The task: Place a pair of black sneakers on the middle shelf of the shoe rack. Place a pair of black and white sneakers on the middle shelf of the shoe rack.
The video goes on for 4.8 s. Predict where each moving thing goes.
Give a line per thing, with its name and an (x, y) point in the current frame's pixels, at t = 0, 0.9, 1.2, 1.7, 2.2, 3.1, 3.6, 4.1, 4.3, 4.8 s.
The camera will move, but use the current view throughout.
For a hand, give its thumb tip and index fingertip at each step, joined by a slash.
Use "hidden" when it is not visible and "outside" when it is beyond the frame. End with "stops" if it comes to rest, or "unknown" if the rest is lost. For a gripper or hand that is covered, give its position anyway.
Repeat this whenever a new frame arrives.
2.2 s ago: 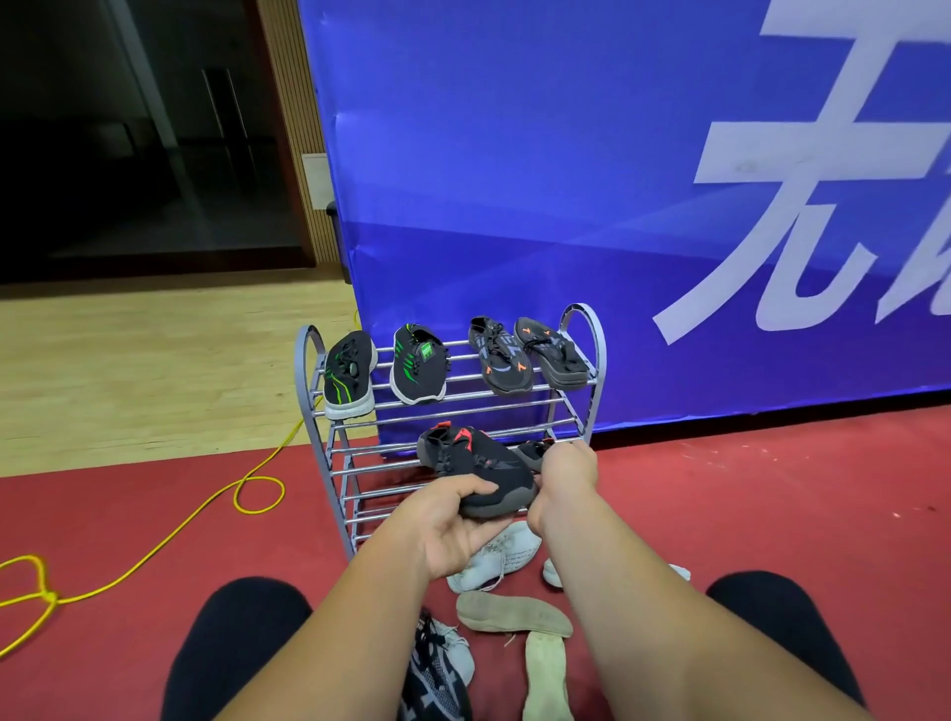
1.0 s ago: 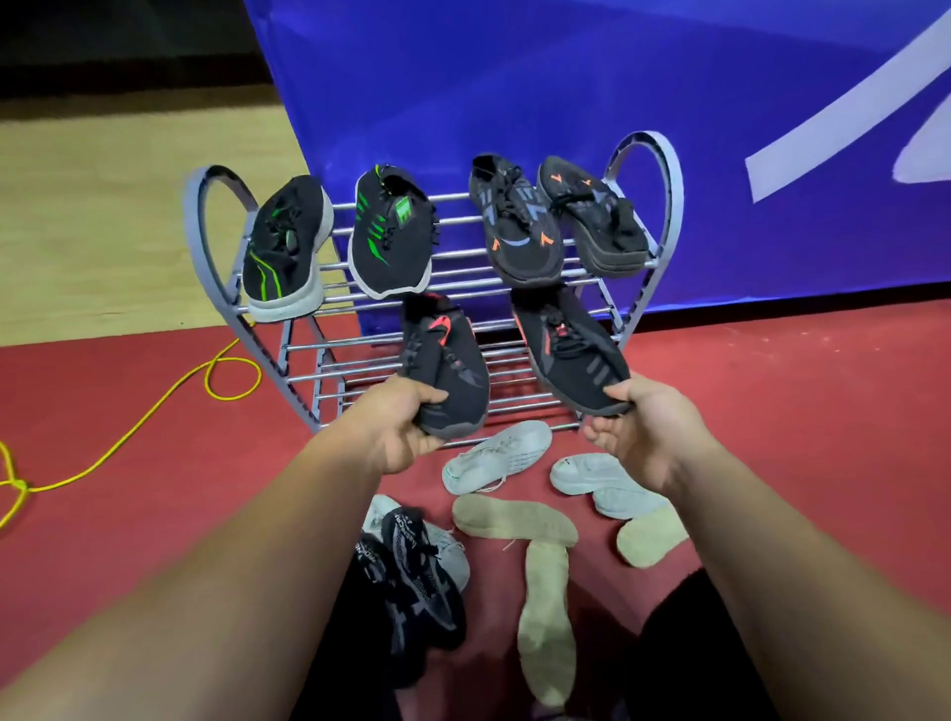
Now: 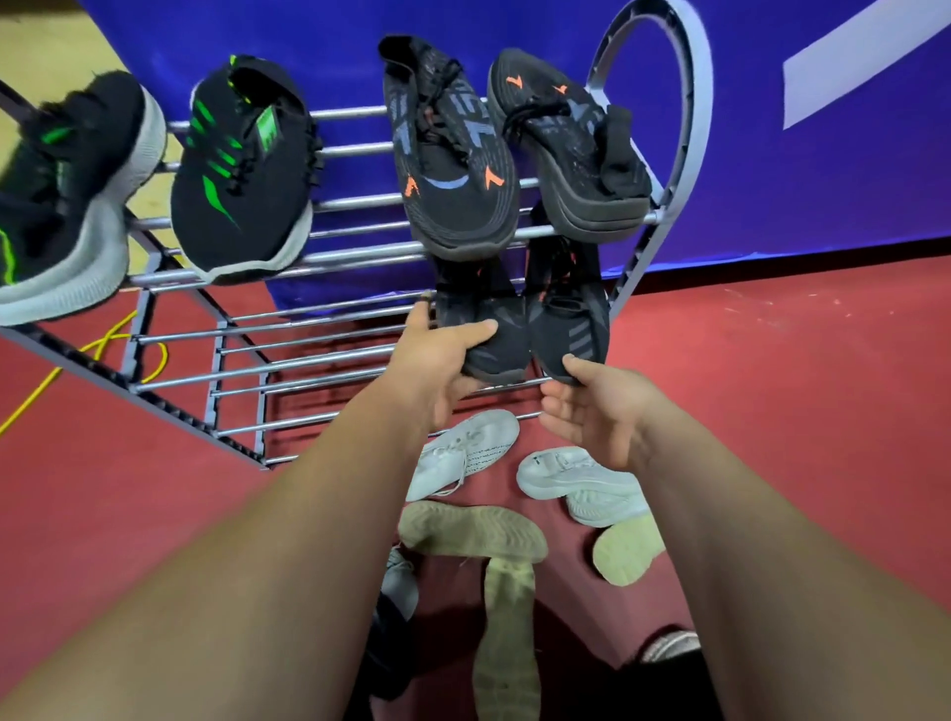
black sneaker with red accents: (481, 315) (457, 300) (437, 301) (442, 298) (445, 290) stops
black sneaker with red accents: (566, 305) (550, 279) stops
black and white patterned sneaker: (318, 639) (318, 639) (318, 639) (318, 639) (318, 639) (318, 639) (303, 638) (318, 630) (322, 641) (231, 676)
black and white patterned sneaker: (389, 647) (389, 647) (389, 647) (389, 647) (389, 647) (389, 647) (361, 604) (370, 599) (381, 566) (343, 543)
left hand: (495, 331)/(458, 305) (476, 348)/(478, 342) (451, 344)/(467, 360) (452, 350)/(466, 357) (364, 432)/(362, 440) (245, 614)/(247, 621) (263, 587)/(248, 594) (280, 578)/(271, 578) (298, 580)/(275, 590) (169, 626)/(161, 633)
right hand: (557, 361)/(547, 375) (547, 316)/(556, 325) (548, 329)/(542, 343) (554, 321)/(554, 335) (472, 405)/(481, 421) (334, 533)/(353, 541) (321, 556)/(322, 520) (350, 566)/(370, 550) (361, 536)/(381, 534) (370, 520)/(390, 544)

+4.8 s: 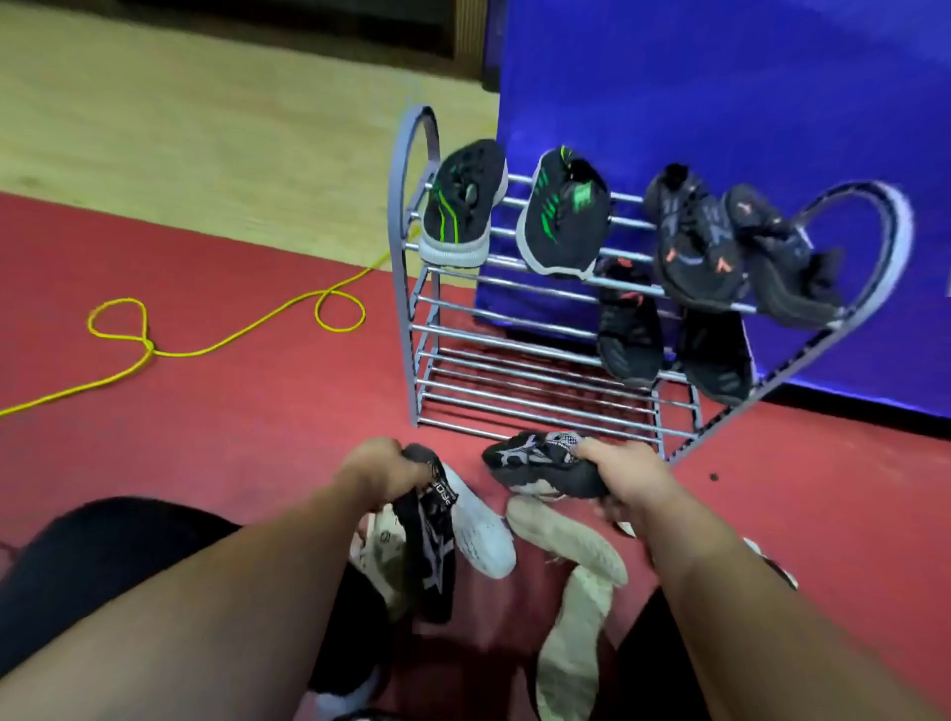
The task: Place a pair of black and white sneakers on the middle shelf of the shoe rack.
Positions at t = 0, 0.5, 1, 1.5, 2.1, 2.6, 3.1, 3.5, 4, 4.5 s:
black and white patterned sneaker: (426, 532) (449, 398) (476, 351) (474, 353) (477, 318) (475, 312) (471, 307) (465, 302) stops
black and white patterned sneaker: (547, 465) (579, 386) (550, 327) (543, 319) (543, 319) (543, 319) (539, 320) (529, 314) stops
left hand: (423, 473)/(409, 479) (407, 323)/(407, 330) (447, 291)/(447, 301) (443, 286)/(450, 300) (469, 322)/(469, 328) (463, 359)/(467, 371) (452, 346)/(458, 341) (451, 341)/(455, 335) (449, 334)/(455, 338) (449, 331)/(457, 339)
right hand: (574, 456)/(584, 476) (619, 407)/(601, 415) (548, 352)/(550, 348) (516, 361)/(511, 367) (478, 344)/(473, 333) (502, 344)/(499, 378) (534, 346)/(521, 361) (530, 343)/(520, 355) (528, 330)/(510, 350) (529, 329)/(509, 352)

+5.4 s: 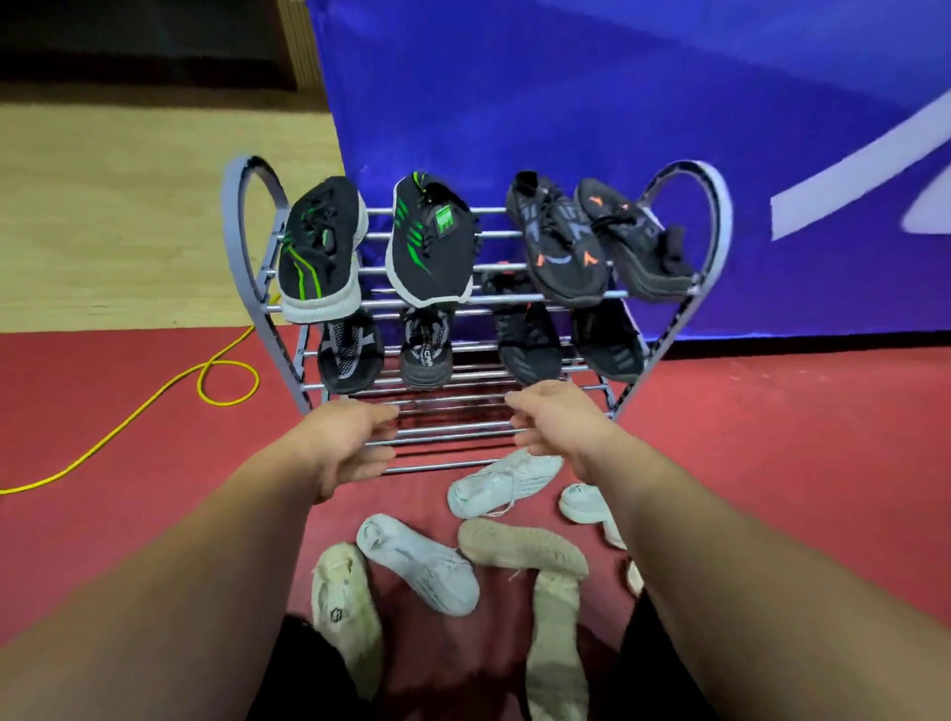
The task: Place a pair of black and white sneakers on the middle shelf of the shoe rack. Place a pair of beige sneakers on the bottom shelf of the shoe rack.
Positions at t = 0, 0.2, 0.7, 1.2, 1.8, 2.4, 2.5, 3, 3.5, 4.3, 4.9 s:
beige sneaker with lime streak: (522, 547) (522, 547) (522, 547) (522, 547) (522, 547) (522, 547) (515, 556) (518, 549) (529, 552) (444, 546) (486, 580)
off-white sneaker with gray panels and lettering: (556, 647) (556, 647) (556, 647) (556, 647) (556, 647) (556, 647) (556, 647) (539, 648) (532, 660) (538, 576) (537, 581)
left hand: (395, 407)/(394, 416) (436, 407)/(432, 416) (515, 382)/(499, 393) (424, 465)/(414, 460) (493, 552)/(490, 561) (502, 570)/(503, 575) (497, 553)/(492, 561) (485, 542)/(477, 515) (490, 514)/(479, 544) (418, 519)/(412, 537) (485, 621)/(478, 619)
right hand: (506, 400)/(514, 414) (564, 400)/(585, 415) (643, 389)/(680, 402) (572, 454)/(593, 458) (592, 561)/(593, 562) (554, 560)/(555, 578) (553, 559)/(553, 577) (542, 579)/(540, 585) (522, 584)/(525, 583) (555, 516)/(561, 532) (519, 615)/(523, 624)

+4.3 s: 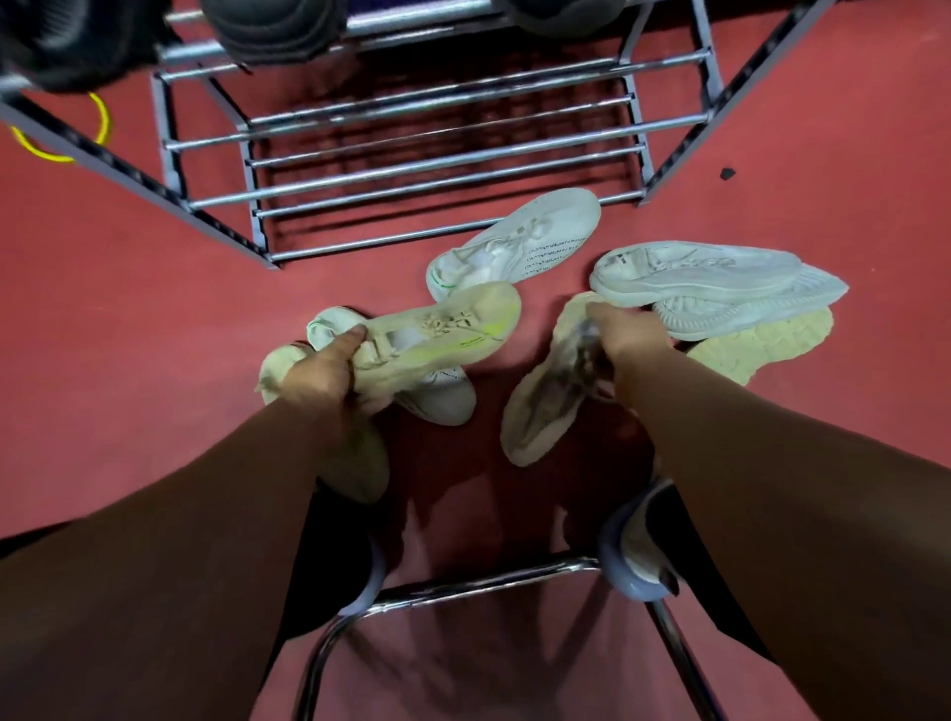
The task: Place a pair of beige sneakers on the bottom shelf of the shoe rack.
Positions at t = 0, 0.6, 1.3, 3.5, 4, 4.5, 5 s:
beige sneaker with lime streak: (434, 339) (490, 368) (516, 379) (509, 380) (507, 362) (498, 331) (626, 177)
beige sneaker with lime streak: (327, 431) (327, 431) (327, 431) (320, 419) (316, 408) (254, 451) (280, 318)
off-white sneaker with gray panels and lettering: (761, 343) (761, 343) (756, 351) (633, 393) stops
left hand: (370, 326)/(370, 348) (479, 442)/(472, 436) (556, 451)/(548, 446) (373, 456)/(368, 453) (362, 453)/(369, 461) (192, 486)/(188, 564) (223, 329)/(209, 434)
right hand: (584, 308)/(591, 330) (526, 428)/(532, 432) (724, 372)/(716, 379) (470, 469)/(484, 479) (475, 421)/(477, 435) (560, 353)/(620, 455) (858, 158)/(823, 288)

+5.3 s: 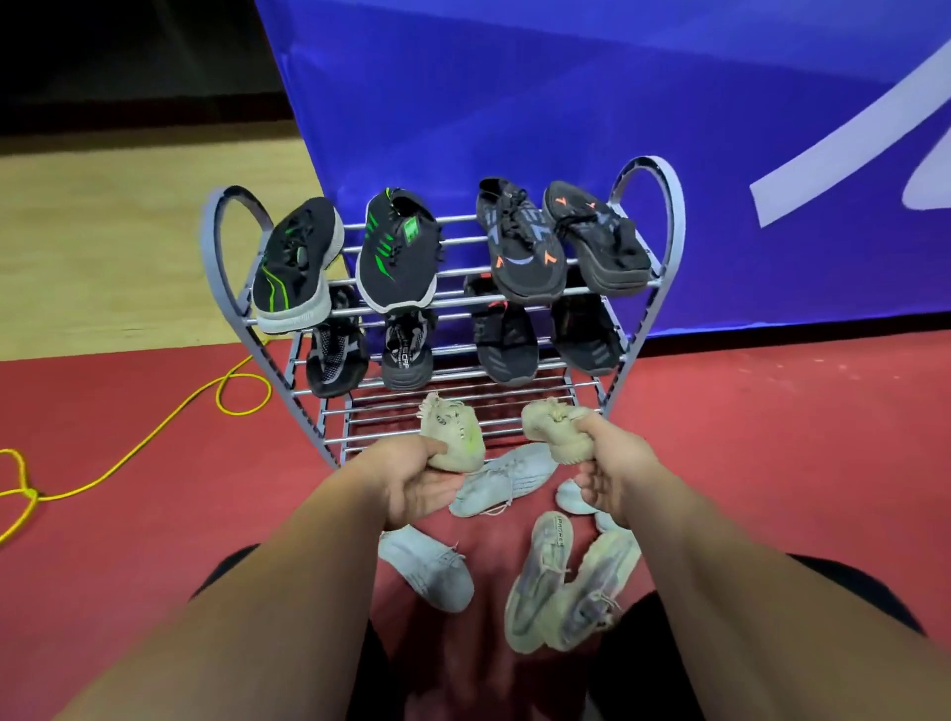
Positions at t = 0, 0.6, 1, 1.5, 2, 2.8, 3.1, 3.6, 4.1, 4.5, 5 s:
beige sneaker with lime streak: (559, 428) (580, 396) (583, 400) (576, 385) (573, 395) stops
beige sneaker with lime streak: (452, 433) (502, 401) (494, 403) (501, 404) (498, 396) stops
off-white sneaker with gray panels and lettering: (538, 581) (538, 581) (538, 581) (538, 581) (538, 581) (538, 581) (542, 571) (552, 576) (563, 595) (543, 593) (479, 569)
off-white sneaker with gray panels and lettering: (591, 589) (591, 589) (591, 589) (591, 589) (591, 589) (589, 584) (590, 585) (592, 597) (592, 613) (577, 616) (578, 597)
left hand: (449, 452)/(457, 474) (506, 418)/(506, 420) (515, 440)/(519, 448) (510, 429)/(514, 431) (521, 486)/(525, 490) (539, 592)/(538, 604) (555, 534)/(534, 540) (585, 530)/(556, 536) (592, 565)/(589, 577) (594, 567)/(589, 561) (470, 540)/(448, 529)
right hand: (574, 423)/(574, 446) (578, 409)/(578, 422) (581, 411)/(575, 426) (578, 414)/(577, 415) (619, 485)/(615, 486) (629, 528)/(631, 521) (622, 528)/(631, 525) (639, 549)/(635, 553) (636, 575)/(634, 577) (627, 577)/(620, 563) (599, 557)/(601, 564)

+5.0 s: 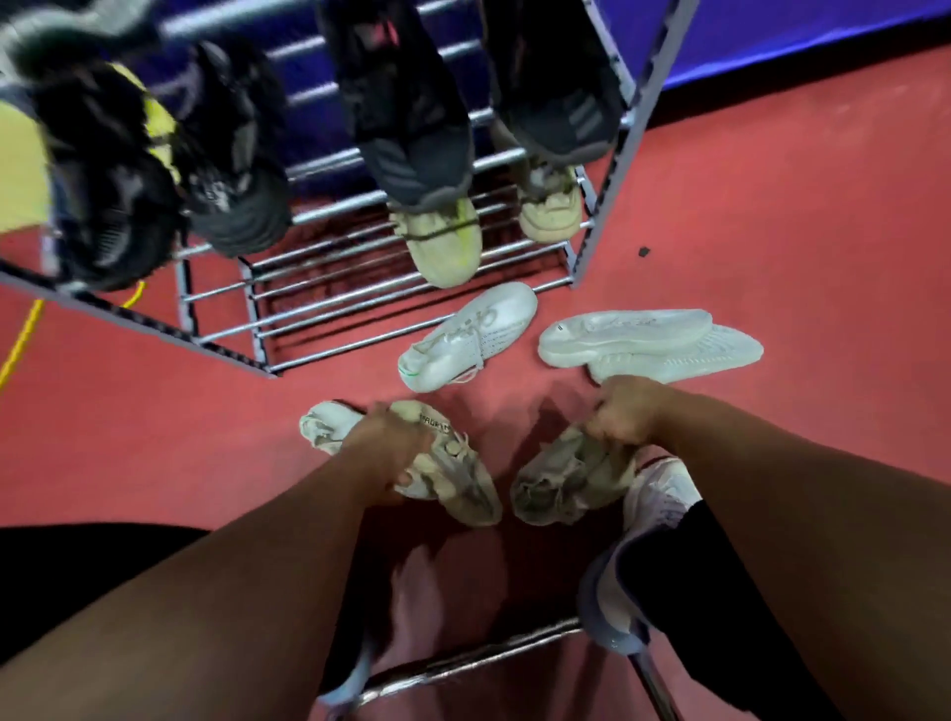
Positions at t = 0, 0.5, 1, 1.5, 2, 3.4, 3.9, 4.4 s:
off-white sneaker with gray panels and lettering: (446, 461) (255, 463) (122, 485) (117, 348) (152, 313) (211, 303) stops
off-white sneaker with gray panels and lettering: (572, 476) (516, 489) (335, 434) (292, 304) (271, 283) (291, 277) (295, 265) (307, 270)
left hand: (425, 436)/(397, 423) (179, 453)/(177, 481) (11, 519)/(61, 491) (99, 377)/(113, 366) (177, 318)/(157, 333) (221, 316)/(244, 328) (223, 324)/(239, 336) (256, 338)/(277, 341)
right hand: (596, 435)/(599, 440) (552, 426)/(565, 432) (415, 368)/(419, 354) (354, 322)/(352, 310) (314, 309)/(307, 277) (311, 328)/(305, 327) (311, 305)/(306, 306) (327, 318)/(319, 328)

